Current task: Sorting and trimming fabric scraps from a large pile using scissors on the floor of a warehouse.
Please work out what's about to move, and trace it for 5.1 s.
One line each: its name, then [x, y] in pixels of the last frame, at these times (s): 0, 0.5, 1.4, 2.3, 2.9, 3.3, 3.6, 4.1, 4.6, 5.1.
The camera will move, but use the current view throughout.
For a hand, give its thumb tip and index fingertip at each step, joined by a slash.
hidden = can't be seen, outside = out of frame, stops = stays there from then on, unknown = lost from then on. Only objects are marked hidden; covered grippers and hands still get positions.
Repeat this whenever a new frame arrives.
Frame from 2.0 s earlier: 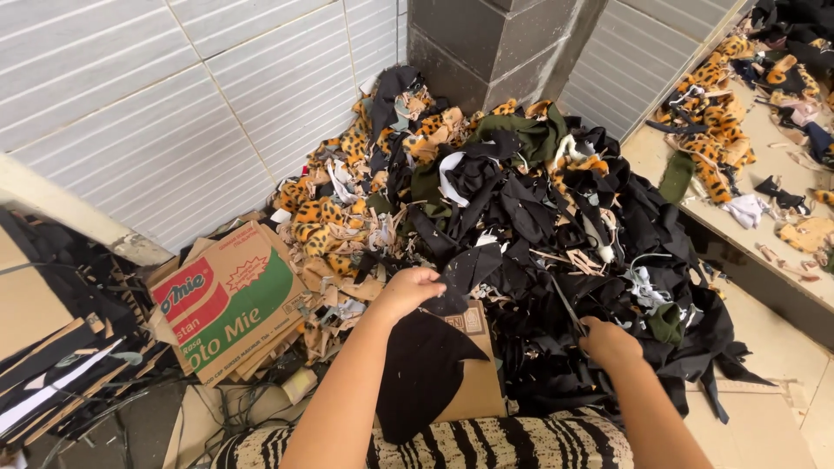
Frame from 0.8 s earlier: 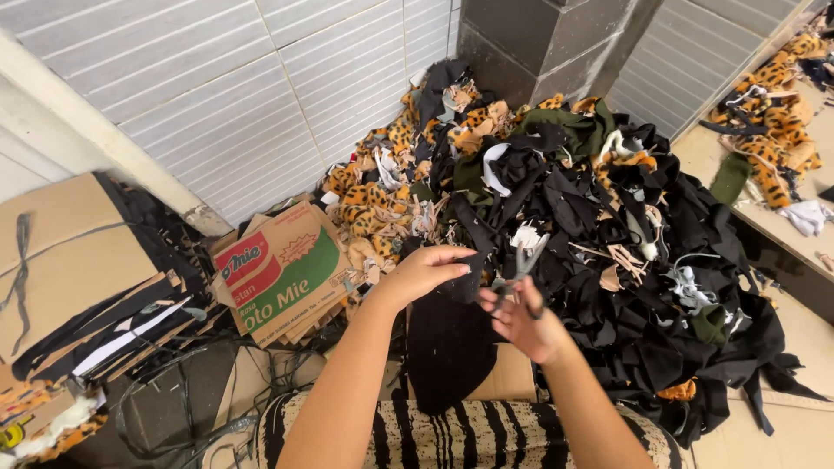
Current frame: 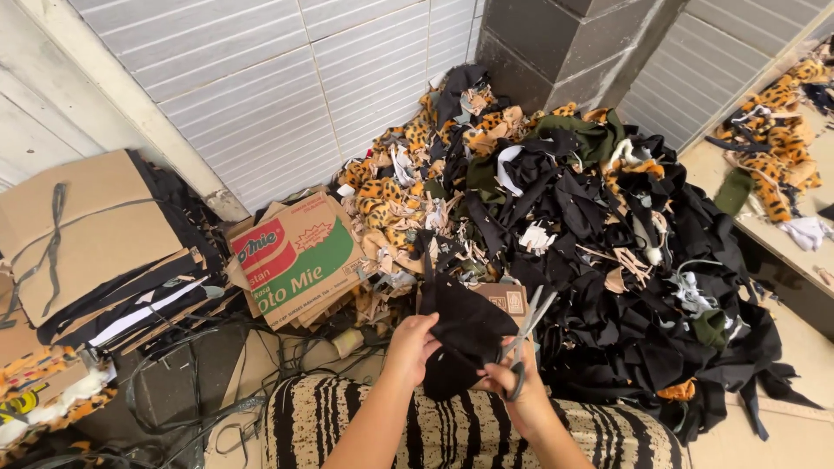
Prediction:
black-handled metal scissors: [520, 339] [493, 348] [451, 320] [458, 313] [474, 290] [474, 288] [477, 289] [524, 245] [614, 295] [612, 292]
irregular black fabric scrap: [446, 313] [436, 306] [431, 292] [436, 288] [443, 277] [446, 281] [448, 277] [425, 191] [413, 178] [413, 178]
left hand: [437, 313]/[432, 323] [423, 310]/[427, 311] [438, 310]/[420, 312] [432, 282]/[436, 280] [464, 279]/[458, 288] [473, 294]/[465, 300] [477, 293]/[464, 298] [427, 146]/[425, 152] [451, 173]/[450, 173] [521, 306]/[527, 295]
right hand: [485, 365]/[505, 345] [486, 363]/[489, 359] [460, 333]/[460, 328] [473, 330]/[459, 330] [488, 309]/[474, 314] [493, 301]/[472, 318] [493, 304]/[474, 299] [520, 255]/[516, 261] [626, 319]/[633, 314] [491, 247]/[487, 259]

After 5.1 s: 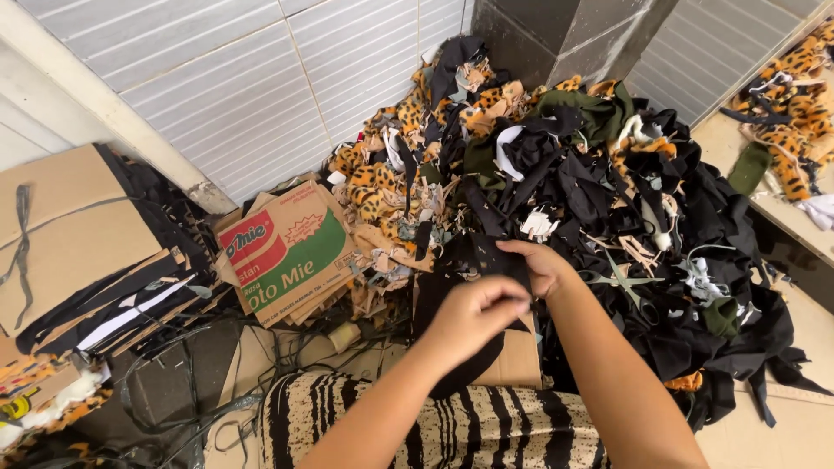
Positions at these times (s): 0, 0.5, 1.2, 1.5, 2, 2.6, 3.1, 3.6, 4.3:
wide black fabric strip: [502, 271] [516, 335] [514, 332] [509, 323] [510, 337] [513, 327] stops
left hand: [524, 311]/[531, 299] [511, 410]/[528, 409] [530, 417]/[535, 412] [515, 380]/[517, 377] outside [500, 408]/[499, 406] [506, 391]/[499, 392] [517, 368]/[506, 370] [519, 358]/[513, 367]
right hand: [491, 239]/[487, 250] [522, 276]/[522, 269] [525, 269]/[532, 252] [542, 386]/[512, 347] [538, 398]/[528, 406] [556, 351]/[539, 347] [531, 376]/[514, 375] [599, 350]/[588, 330] [558, 291]/[553, 275]

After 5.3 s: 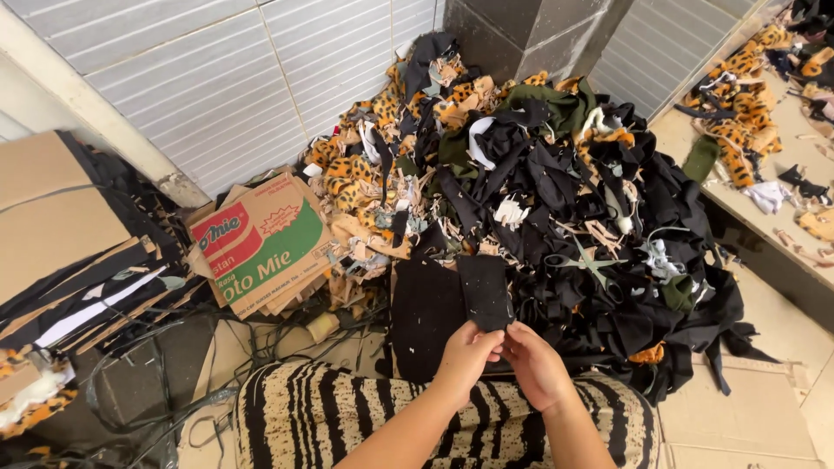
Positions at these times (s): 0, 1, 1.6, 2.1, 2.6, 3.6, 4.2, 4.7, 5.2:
small rectangular black fabric piece: [485, 292] [456, 363] [451, 356] [459, 355] [492, 336] stops
left hand: [501, 331]/[502, 335] [419, 366]/[422, 348] [410, 358]/[413, 347] [443, 378]/[456, 365] [445, 361]/[449, 357] [474, 355]/[476, 351] [528, 351]/[531, 350] [546, 347]/[552, 353] [522, 339]/[529, 345]
right hand: [510, 326]/[503, 335] [497, 354]/[506, 349] [497, 347]/[505, 338] [482, 360]/[470, 361] [555, 339]/[545, 330] [538, 355]/[530, 340] [640, 343]/[654, 341] [716, 325]/[716, 322] [592, 315]/[597, 307]

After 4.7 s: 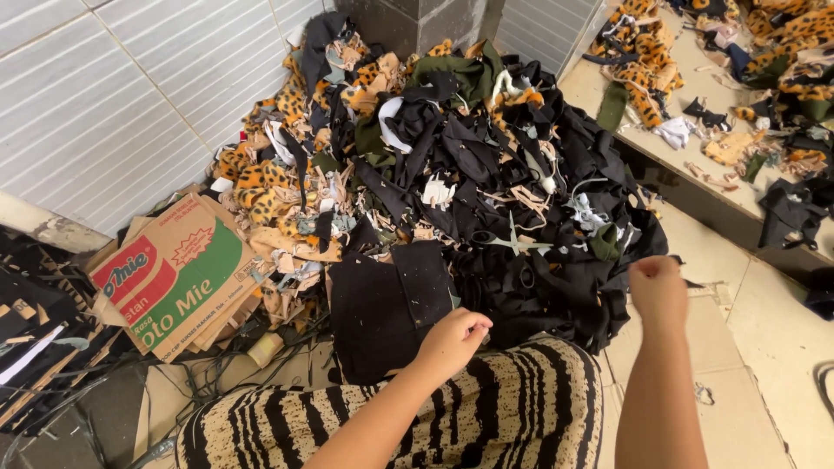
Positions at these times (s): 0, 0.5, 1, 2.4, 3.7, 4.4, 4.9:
black-handled metal scissors: [516, 245] [516, 245] [516, 245] [516, 245] [532, 254] [551, 248] [528, 258]
long narrow black fabric strip: hidden hidden [564, 277] [529, 282] [543, 284] [515, 261] [505, 261]
left hand: [485, 325]/[493, 328] [462, 321]/[471, 324] [457, 318]/[465, 321] [517, 290]/[489, 292] [545, 241]/[522, 235] [505, 275]/[498, 262] [492, 263]/[493, 250]
right hand: [638, 270]/[638, 266] [534, 278]/[538, 269] [599, 252]/[605, 241] [579, 264]/[566, 257] [553, 276]/[548, 262] [537, 271]/[545, 254] [521, 285]/[542, 264]

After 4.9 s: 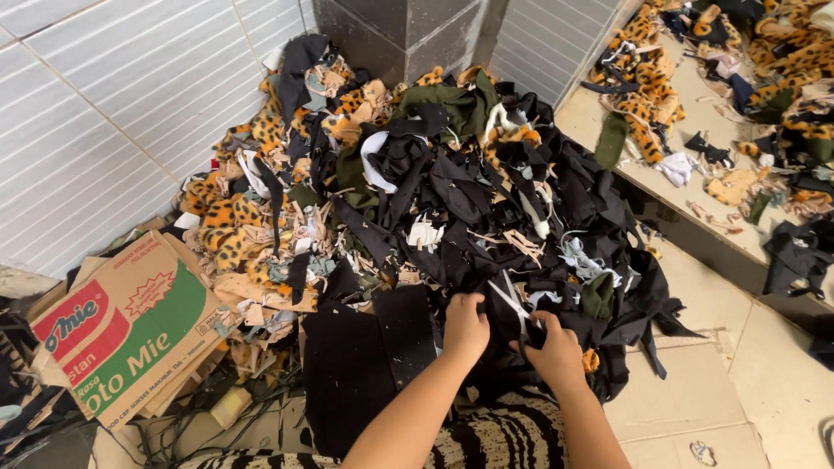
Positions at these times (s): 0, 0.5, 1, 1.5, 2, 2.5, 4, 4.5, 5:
black-handled metal scissors: [520, 314] [509, 255] [573, 304] [596, 377] [451, 373] [371, 388] [408, 377] [410, 370] [393, 394]
long narrow black fabric strip: [495, 313] [470, 225] [513, 287] [428, 354] [295, 411] [335, 410] [344, 411] [334, 404] [346, 409]
left hand: [480, 315]/[482, 299] [465, 204]/[464, 189] [457, 281]/[450, 255] [318, 286]/[307, 259] [209, 366]/[204, 347] [364, 403]/[348, 346] [331, 386]/[316, 386] [311, 384]/[305, 374] [340, 401]/[340, 405]
right hand: [512, 343]/[535, 318] [513, 263]/[501, 269] [548, 275]/[552, 291] [545, 308]/[563, 318] [440, 341]/[465, 331] [373, 372]/[397, 348] [420, 370]/[451, 345] [424, 369]/[442, 340] [412, 386]/[434, 358]

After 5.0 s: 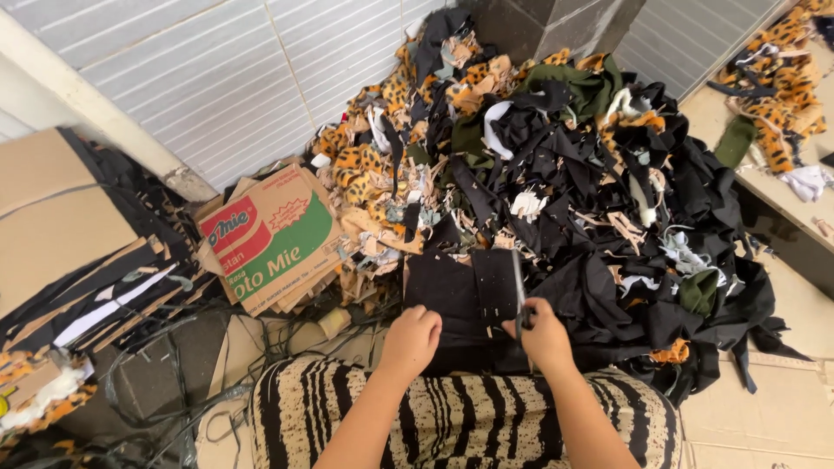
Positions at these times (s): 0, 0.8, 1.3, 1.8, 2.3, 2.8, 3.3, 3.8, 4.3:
black-handled metal scissors: [520, 300] [590, 217] [584, 273] [585, 273] [534, 283] [526, 306] [519, 293] [522, 285] [532, 300]
tapered black fabric scrap: hidden [563, 277] [542, 272] [507, 319] [497, 316] [479, 299] [485, 276] [481, 279] [480, 285]
left hand: [435, 327]/[435, 331] [494, 273]/[499, 277] [545, 266]/[556, 263] [497, 331]/[511, 315] [504, 332]/[513, 314] [473, 263]/[473, 250] [460, 248]/[464, 246] [457, 278]/[455, 276] [483, 333]/[482, 330]
right hand: [505, 324]/[526, 307] [565, 228]/[593, 228] [550, 291]/[565, 286] [547, 284]/[570, 279] [507, 330]/[512, 308] [498, 344]/[508, 324] [502, 308]/[521, 299] [505, 305]/[528, 294] [504, 324]/[523, 314]

